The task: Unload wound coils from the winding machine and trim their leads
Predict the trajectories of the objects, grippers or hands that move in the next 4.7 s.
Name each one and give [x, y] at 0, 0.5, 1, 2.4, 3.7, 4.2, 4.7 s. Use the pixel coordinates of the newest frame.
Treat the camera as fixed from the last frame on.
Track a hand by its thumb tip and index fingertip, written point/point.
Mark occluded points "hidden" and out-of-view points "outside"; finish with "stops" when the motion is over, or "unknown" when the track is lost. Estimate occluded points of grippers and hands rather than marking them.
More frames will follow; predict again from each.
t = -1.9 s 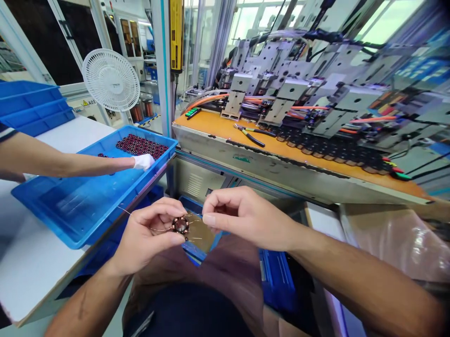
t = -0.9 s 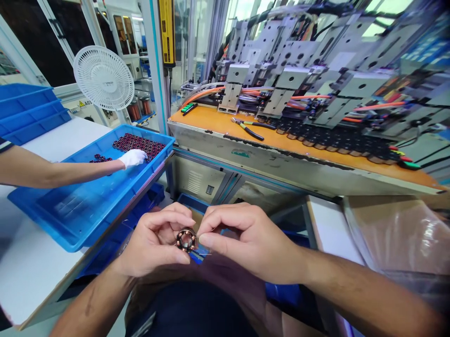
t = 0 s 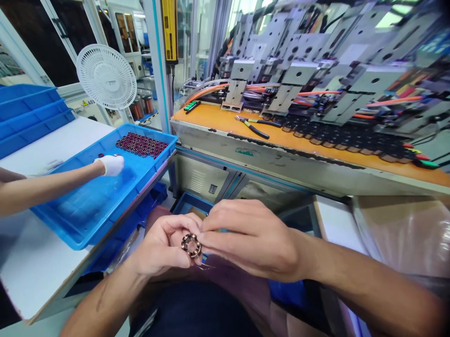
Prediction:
copper-wound stator coil: [191, 246] [193, 234] [191, 225] [195, 227] [198, 219] [202, 241] [192, 229]
left hand: [191, 265]/[199, 236] [200, 255]/[196, 220] [191, 235]/[194, 222] [170, 253]/[169, 232] [194, 235]/[193, 216] [186, 233]/[203, 231] [195, 242]/[178, 225]
right hand: [209, 252]/[203, 251] [206, 229]/[201, 234] [207, 228]/[202, 236] [214, 221]/[209, 229] unknown

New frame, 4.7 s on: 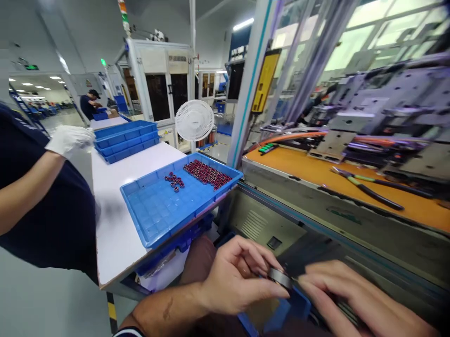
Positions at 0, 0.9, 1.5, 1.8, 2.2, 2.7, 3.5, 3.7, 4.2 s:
copper-wound stator coil: [281, 278] [286, 252] [289, 257] [285, 254] [282, 259] [268, 278] [250, 243] [243, 238] [248, 238]
green and black cutting pliers: [361, 184] [361, 184] [361, 184] [361, 184] [361, 184] [361, 184] [361, 184] [359, 165] [359, 179]
left hand: [287, 295]/[259, 264] [270, 245]/[269, 240] [292, 272]/[295, 245] [276, 268]/[292, 249] [281, 271]/[284, 255] [282, 291]/[288, 280] [244, 245]/[246, 238] [242, 244]/[244, 238] [247, 246]/[252, 242]
right hand: [299, 280]/[295, 283] [297, 269]/[279, 255] [300, 272]/[301, 259] [299, 275]/[302, 264] [297, 268]/[294, 275] unknown

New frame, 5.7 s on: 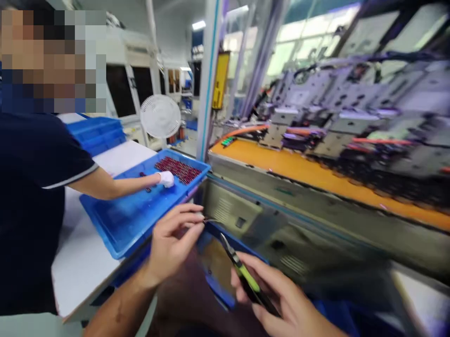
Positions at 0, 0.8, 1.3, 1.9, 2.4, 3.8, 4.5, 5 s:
copper-wound stator coil: [202, 219] [212, 223] [211, 225] [212, 225] [211, 230] [216, 241] [194, 230] [152, 215]
green and black cutting pliers: hidden [245, 262] [246, 262] [245, 264] [253, 268] [251, 273] [255, 271] [280, 162]
left hand: [201, 230]/[206, 225] [210, 234]/[217, 228] [210, 235]/[216, 229] [211, 236]/[217, 230] [209, 238]/[211, 234] [210, 254]/[213, 231] [191, 232]/[189, 222] [157, 218]/[152, 212]

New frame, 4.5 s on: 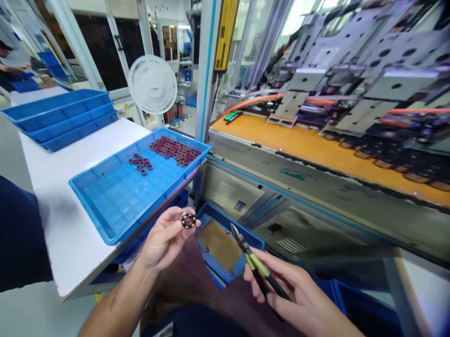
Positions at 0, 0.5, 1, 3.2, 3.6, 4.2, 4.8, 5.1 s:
copper-wound stator coil: [188, 220] [144, 200] [147, 175] hidden hidden hidden hidden hidden
green and black cutting pliers: [256, 262] [293, 137] [290, 138] hidden [396, 110] stops
left hand: [184, 222]/[181, 211] [149, 203]/[145, 196] [148, 182]/[143, 175] unknown
right hand: [262, 285]/[243, 252] [294, 144]/[298, 130] [290, 141]/[296, 138] unknown

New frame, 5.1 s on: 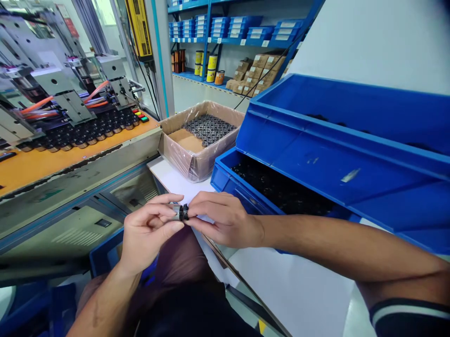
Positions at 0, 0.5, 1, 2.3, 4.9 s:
bare metal stator core: [175, 213] [178, 217] [178, 219] [178, 221] [139, 223]
black plastic end cap: [184, 213] [184, 217] [183, 219] [183, 223] [135, 225]
left hand: [182, 225]/[176, 215] [188, 229]/[178, 203] [188, 233]/[179, 209] [187, 235]/[180, 210] [147, 234]/[144, 212]
right hand: [188, 220]/[188, 222] [190, 218]/[185, 215] [189, 225]/[180, 216] [187, 227]/[182, 220] unknown

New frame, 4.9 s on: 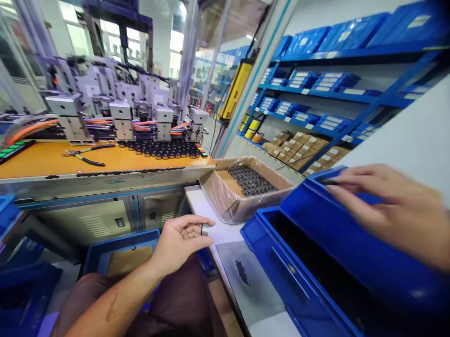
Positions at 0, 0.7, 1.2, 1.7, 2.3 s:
bare metal stator core: [205, 229] [244, 236] [242, 236] [254, 244] [247, 250]
black plastic end cap: [201, 229] [240, 235] [239, 234] [253, 247] [245, 254]
black plastic end cap: hidden [255, 238] [247, 240] [255, 240] [248, 246]
left hand: [213, 241]/[210, 222] [250, 249]/[249, 227] [238, 248]/[235, 223] [249, 252]/[258, 235] [250, 258]/[241, 238]

